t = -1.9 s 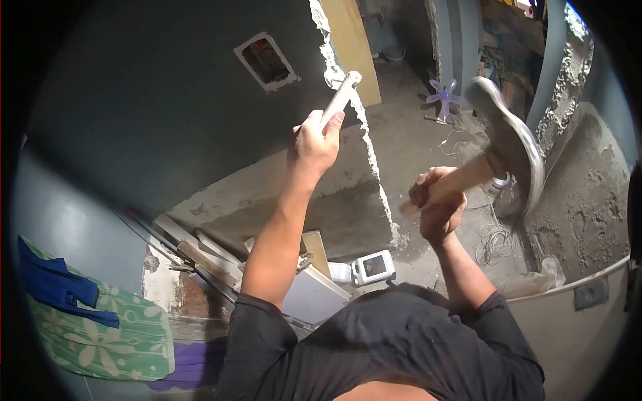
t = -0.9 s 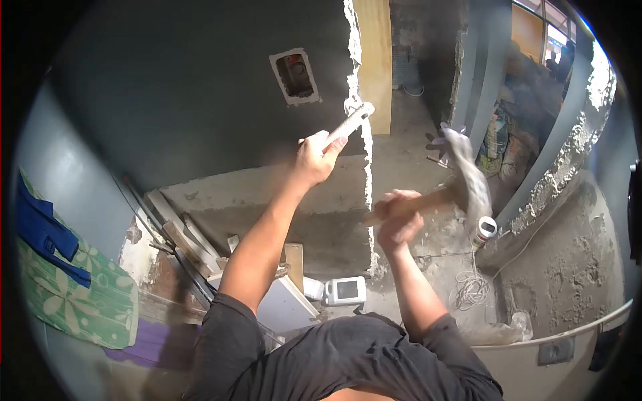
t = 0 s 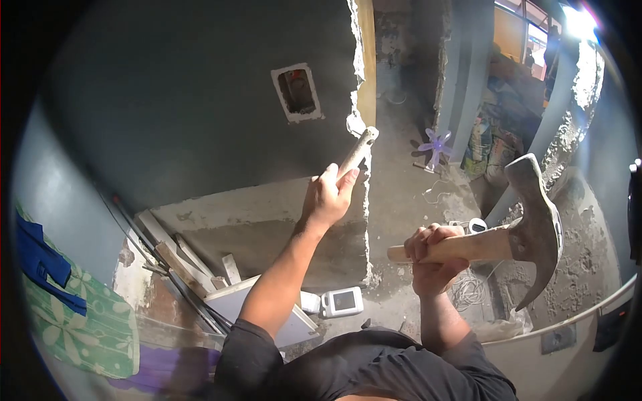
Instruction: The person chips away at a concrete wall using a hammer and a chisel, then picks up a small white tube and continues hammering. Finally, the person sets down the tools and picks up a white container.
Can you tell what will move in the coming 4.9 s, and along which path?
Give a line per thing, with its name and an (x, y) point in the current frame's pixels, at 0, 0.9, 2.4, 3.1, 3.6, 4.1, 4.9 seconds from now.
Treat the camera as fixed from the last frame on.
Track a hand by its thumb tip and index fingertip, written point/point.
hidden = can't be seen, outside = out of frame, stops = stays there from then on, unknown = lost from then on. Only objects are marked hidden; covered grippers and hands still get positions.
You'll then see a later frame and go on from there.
claw hammer with wooden handle: (497, 245) (433, 171) (386, 170) (414, 283) (428, 308) (434, 257) (417, 268)
white tube-handled chisel: (356, 155) (358, 146) (341, 149) (356, 227) (313, 309) (346, 175) (339, 170)
left hand: (355, 169)/(339, 184) (360, 159)/(341, 178) (342, 160)/(321, 171) (344, 241)/(344, 231) (312, 319)/(308, 317) (341, 187)/(335, 172) (335, 179)/(330, 172)
right hand: (467, 270)/(432, 237) (426, 201)/(407, 207) (373, 200)/(374, 206) (409, 298)/(411, 291) (425, 328)/(430, 327) (417, 276)/(418, 283) (374, 248)/(377, 249)

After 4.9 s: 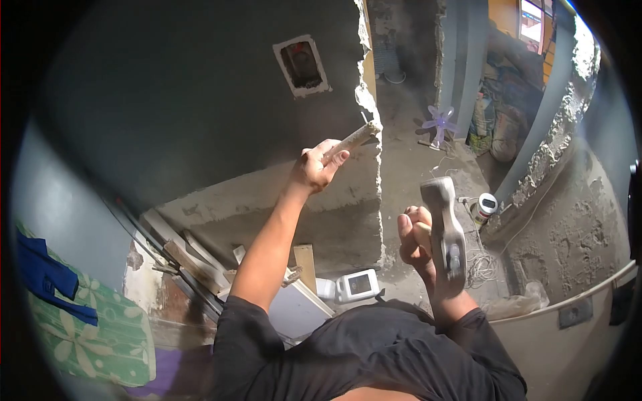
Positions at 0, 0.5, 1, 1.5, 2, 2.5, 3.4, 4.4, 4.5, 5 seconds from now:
claw hammer with wooden handle: (442, 239) (419, 251) (396, 174) (438, 241) (399, 168) (403, 175) (411, 188) (450, 266) (392, 171) (411, 272)
white tube-handled chisel: (351, 142) (350, 140) (349, 137) (354, 137) (352, 137) (354, 136) (353, 131) (352, 132) (353, 131) (477, 140)
left hand: (349, 152)/(342, 146) (345, 149)/(340, 145) (345, 148)/(337, 149) (351, 144)/(343, 150) (350, 145)/(340, 154) (352, 141)/(336, 156) (352, 139)/(336, 152) (353, 139)/(334, 152) (353, 140)/(333, 152) (462, 164)/(448, 157)
right hand: (396, 221)/(399, 222) (391, 211)/(392, 218) (390, 197)/(390, 201) (396, 204)/(399, 217) (384, 193)/(387, 198) (387, 202)/(390, 209) (385, 195)/(389, 206) (399, 203)/(401, 208) (379, 193)/(379, 195) (416, 289)/(418, 287)

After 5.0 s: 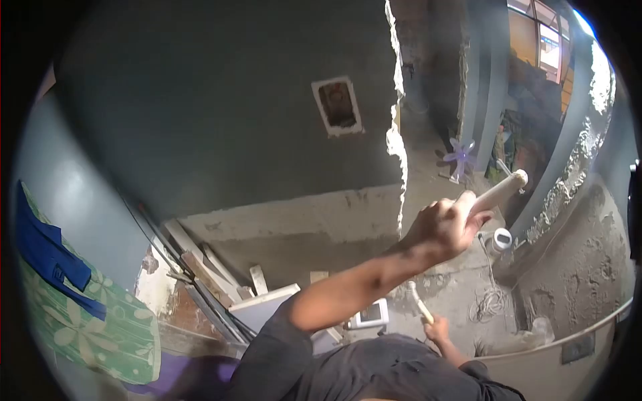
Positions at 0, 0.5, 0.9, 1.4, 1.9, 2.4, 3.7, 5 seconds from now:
claw hammer with wooden handle: (422, 306) (476, 271) (483, 214) (431, 202) (450, 209) (465, 212) (442, 217) (475, 135)
white tube-handled chisel: (497, 193) (400, 171) (404, 166) (398, 166) stops
left hand: (480, 216)/(469, 208) (400, 187)/(391, 185) (403, 182)/(393, 186) (395, 178)/(387, 177) (391, 177)/(384, 179) (398, 178)/(388, 184) (399, 180)/(388, 186) (402, 191)/(389, 197)
right hand: (426, 323)/(428, 321) (466, 290)/(465, 294) (479, 250)/(459, 244) (420, 228)/(413, 227) (434, 232)/(420, 232) (446, 233)/(435, 236) (438, 241)/(430, 249) (479, 180)/(477, 190)

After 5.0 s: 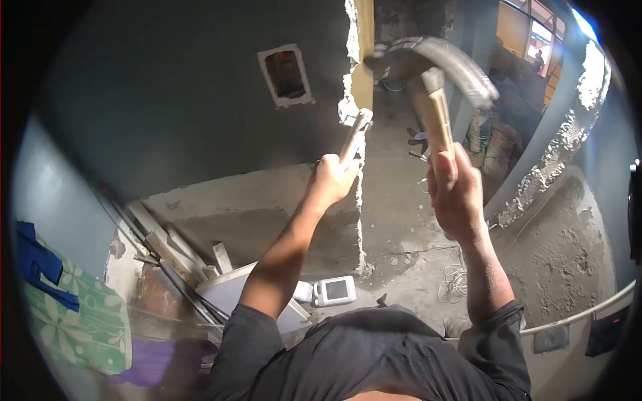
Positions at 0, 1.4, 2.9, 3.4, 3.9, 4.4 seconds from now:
claw hammer with wooden handle: (434, 105) (425, 194) (430, 266) (401, 287) (416, 277) (404, 251)
white tube-handled chisel: (354, 138) (337, 155) (341, 167) (340, 166) (340, 180) (332, 162)
left hand: (356, 165)/(343, 172) (334, 172)/(325, 165) (332, 181)/(330, 167) (340, 177)/(327, 171) (336, 194)/(331, 179) (323, 173)/(323, 163)
right hand: (437, 155)/(435, 167) (415, 221)/(398, 220) (410, 288)/(414, 286) (392, 306)/(393, 299) (397, 291)/(399, 298) (375, 261)/(378, 275)

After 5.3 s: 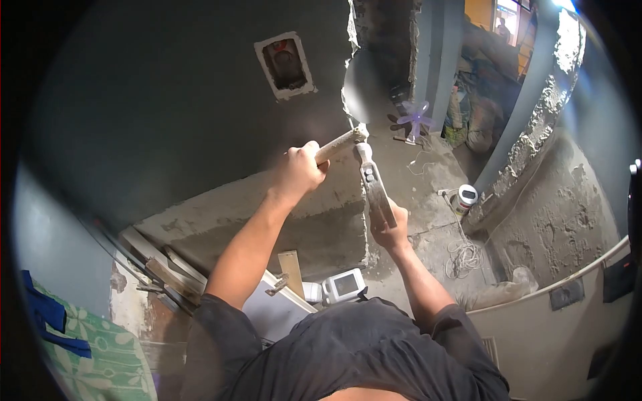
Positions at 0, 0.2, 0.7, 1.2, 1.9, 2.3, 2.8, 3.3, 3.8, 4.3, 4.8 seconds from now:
claw hammer with wooden handle: (376, 192) (391, 259) (405, 271) (392, 260) (372, 217) (369, 203) (367, 189) (375, 190) (424, 280) (421, 284) (405, 276)
right hand: (373, 215)/(381, 213) (376, 219)/(382, 229) (382, 219)/(387, 231) (381, 215)/(387, 221) (377, 229)/(386, 226) (378, 214)/(385, 217) (377, 212)/(384, 211) (375, 208)/(383, 210) (391, 223)/(392, 231) (391, 219)/(395, 230) (382, 216)/(391, 228)

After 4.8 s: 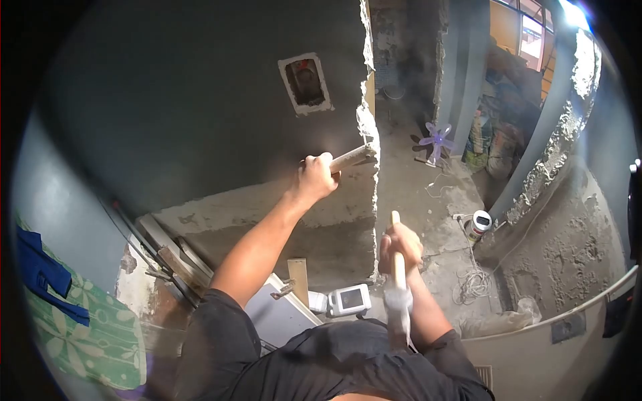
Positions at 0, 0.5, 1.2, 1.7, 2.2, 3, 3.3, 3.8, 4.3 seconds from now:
claw hammer with wooden handle: (399, 291) (378, 224) (423, 258) (444, 324) (449, 342) hidden hidden hidden hidden
white tube-handled chisel: (348, 159) (350, 159) (359, 204) (312, 290) (317, 323) (306, 336) (303, 333) (306, 327) (305, 326)
left hand: (336, 169)/(328, 168) (337, 168)/(329, 168) (362, 215)/(352, 204) (314, 298)/(307, 298) (319, 328)/(315, 334) (307, 338)/(302, 343) (303, 337)/(300, 343) (306, 330)/(302, 337) (306, 331)/(302, 338)
right hand: (383, 232)/(391, 244) (381, 223)/(387, 225) (421, 275)/(425, 275) (443, 338)/(446, 340) (446, 354)/(448, 359) (423, 330)/(428, 334) (418, 329)/(424, 333) (411, 330)/(418, 333) (407, 328)/(415, 331)

